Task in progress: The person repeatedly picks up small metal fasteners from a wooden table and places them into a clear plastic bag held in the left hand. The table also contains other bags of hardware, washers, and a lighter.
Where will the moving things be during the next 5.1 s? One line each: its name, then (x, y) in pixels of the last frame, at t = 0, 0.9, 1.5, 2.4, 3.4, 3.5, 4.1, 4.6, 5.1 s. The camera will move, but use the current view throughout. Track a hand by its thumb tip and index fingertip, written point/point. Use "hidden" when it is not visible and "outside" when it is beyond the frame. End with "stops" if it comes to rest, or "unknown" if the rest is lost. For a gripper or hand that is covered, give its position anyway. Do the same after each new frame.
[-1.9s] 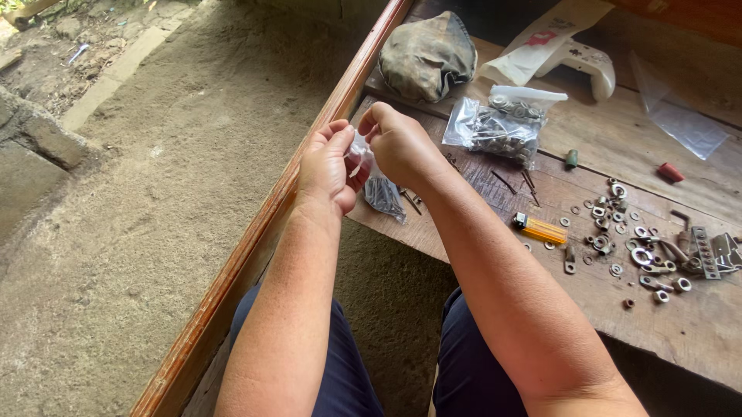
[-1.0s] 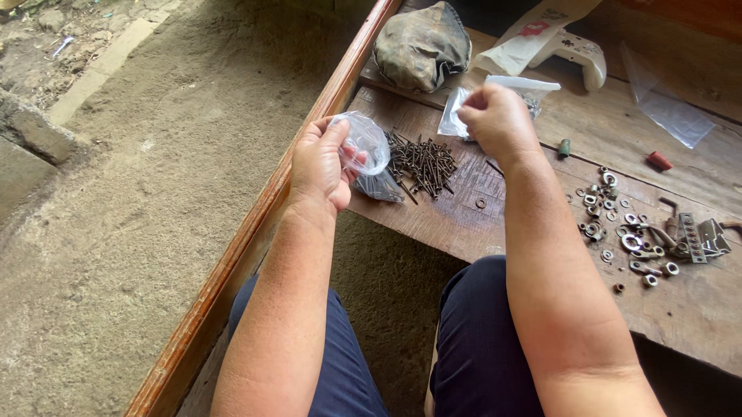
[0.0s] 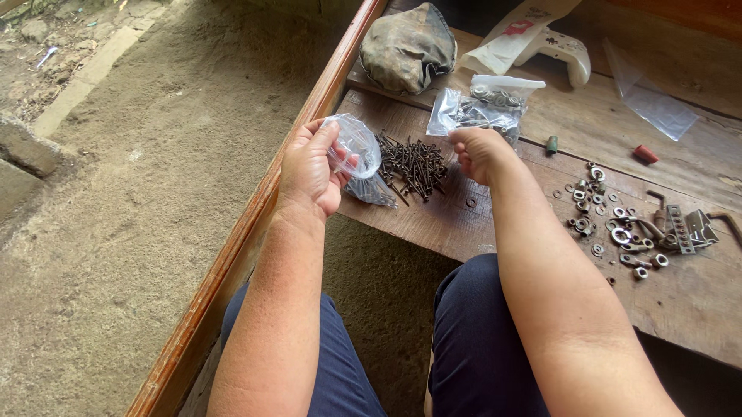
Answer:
small bunch of dark nails: hidden hidden hidden (455, 130) (408, 122) (410, 115) (343, 137) hidden hidden
left hand: (333, 123)/(330, 121) (331, 122)/(329, 119) (332, 122)/(329, 120) (331, 121)/(332, 120) (350, 127)/(352, 121) (348, 127)/(351, 121) (316, 124)/(328, 120) (320, 124)/(318, 121) (309, 117)/(309, 114)
right hand: (444, 134)/(452, 139) (439, 131)/(446, 127) (433, 162)/(432, 155) (452, 117)/(446, 121) (457, 70)/(410, 80) (465, 62)/(417, 71) (377, 66)/(347, 73) (371, 113)/(373, 111) (436, 156)/(441, 153)

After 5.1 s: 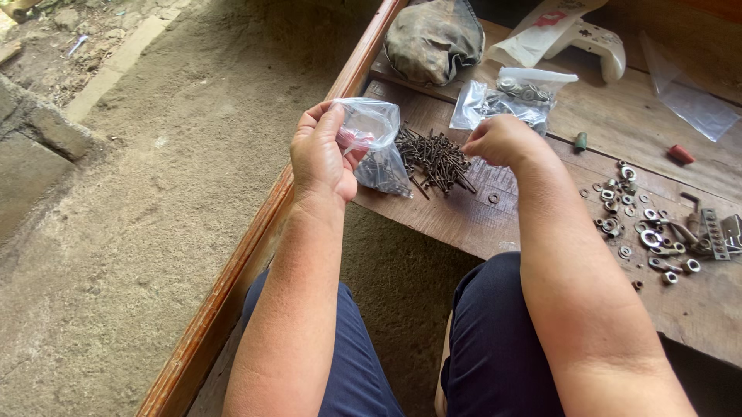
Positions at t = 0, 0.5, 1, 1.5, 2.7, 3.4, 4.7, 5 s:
left hand: (334, 106)/(335, 103) (339, 105)/(338, 102) (339, 106)/(340, 102) (340, 108)/(339, 102) (340, 107)/(341, 99) (353, 108)/(356, 102) (351, 109)/(355, 102) (347, 111)/(350, 106)
right hand: (459, 150)/(464, 147) (456, 172)/(466, 162) (480, 135)/(477, 138) (468, 168)/(476, 159) (459, 163)/(479, 162) (409, 81)/(402, 73) (451, 173)/(456, 167) (454, 196)/(463, 182)

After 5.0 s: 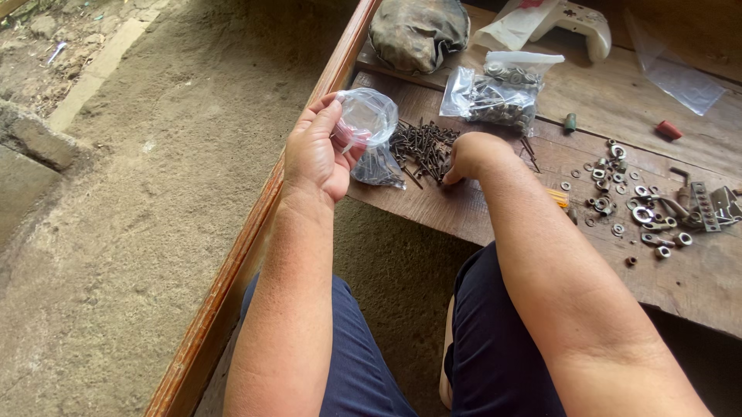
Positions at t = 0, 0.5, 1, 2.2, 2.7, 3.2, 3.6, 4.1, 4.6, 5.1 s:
small bunch of dark nails: hidden hidden hidden hidden hidden hidden hidden hidden (406, 61) (366, 99)
left hand: (333, 103)/(336, 98) (335, 102)/(336, 95) (334, 104)/(336, 96) (319, 97)/(321, 88) (323, 95)/(324, 87) (326, 96)/(328, 88) stops
right hand: (447, 184)/(454, 169) (461, 146)/(465, 147) (467, 170)/(470, 167) (416, 129)/(411, 119) (450, 89)/(448, 86) (407, 124)/(412, 117) (428, 95)/(431, 99) (416, 130)/(427, 123) (416, 47)/(421, 45) (381, 93)/(375, 84)

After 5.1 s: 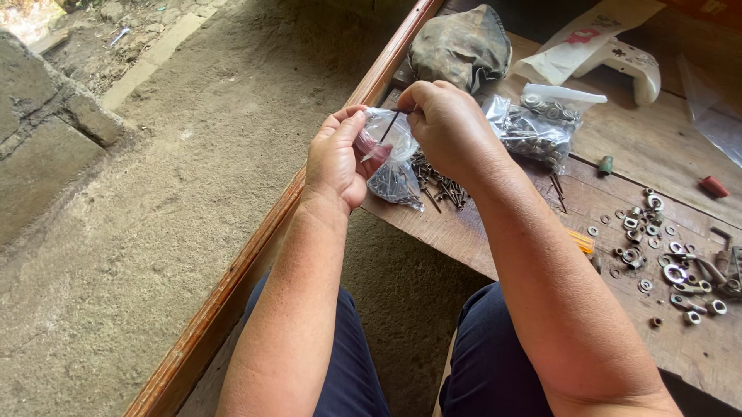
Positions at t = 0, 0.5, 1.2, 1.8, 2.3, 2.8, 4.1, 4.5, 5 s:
right hand: (409, 116)/(405, 106) (390, 119)/(385, 107) (450, 160)/(444, 153) (453, 142)/(451, 134) (448, 161)/(461, 151) (460, 168)/(455, 150) (465, 149)/(467, 147) (426, 126)/(423, 119) (390, 101)/(376, 85)

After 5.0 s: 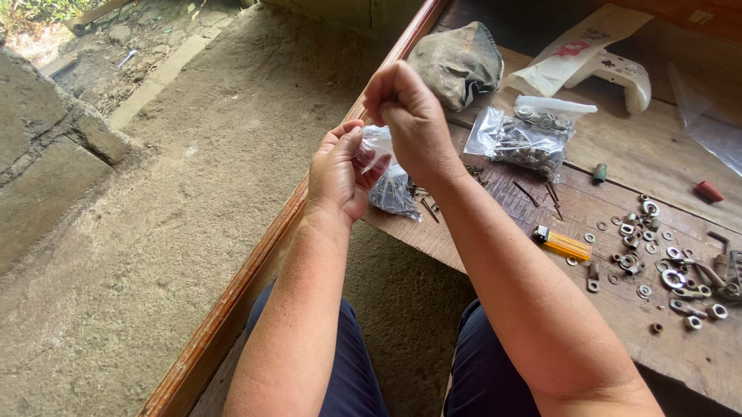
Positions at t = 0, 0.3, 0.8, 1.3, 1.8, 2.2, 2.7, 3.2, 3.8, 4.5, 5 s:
small bunch of dark nails: hidden hidden hidden hidden hidden hidden hidden hidden hidden (455, 149) (436, 141)
right hand: (386, 114)/(372, 99) (401, 98)/(395, 95) (462, 191)/(463, 176) (449, 176)/(454, 168) (463, 167)/(468, 163) (445, 182)/(456, 171) (501, 138)/(497, 143) (446, 168)/(449, 163) (451, 173)/(449, 166) (455, 161)/(457, 157) (474, 187)/(476, 190)

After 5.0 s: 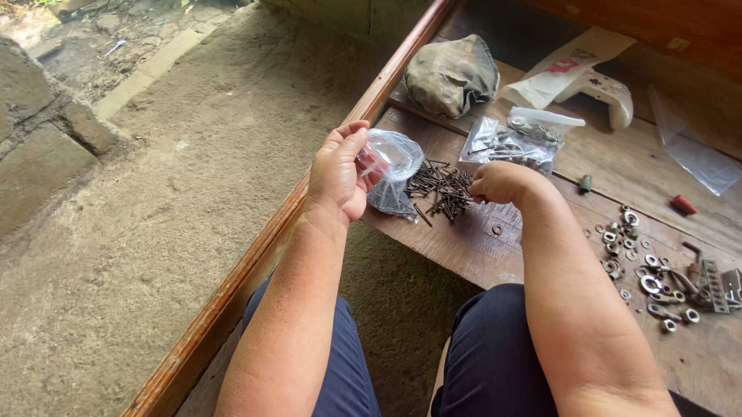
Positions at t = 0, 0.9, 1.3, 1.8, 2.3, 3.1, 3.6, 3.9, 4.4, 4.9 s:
small bunch of dark nails: (434, 145) (390, 123) hidden hidden hidden hidden hidden hidden hidden hidden
single dark nail: hidden hidden hidden hidden hidden hidden (436, 126) (396, 147) hidden hidden
right hand: (467, 190)/(469, 194) (390, 136)/(391, 132) (391, 153)/(392, 140) (487, 145)/(488, 136) (467, 147)/(465, 142) (431, 167)/(431, 159) (438, 111)/(438, 112) (394, 134)/(393, 129) (465, 133)/(464, 126) (453, 184)/(464, 171)

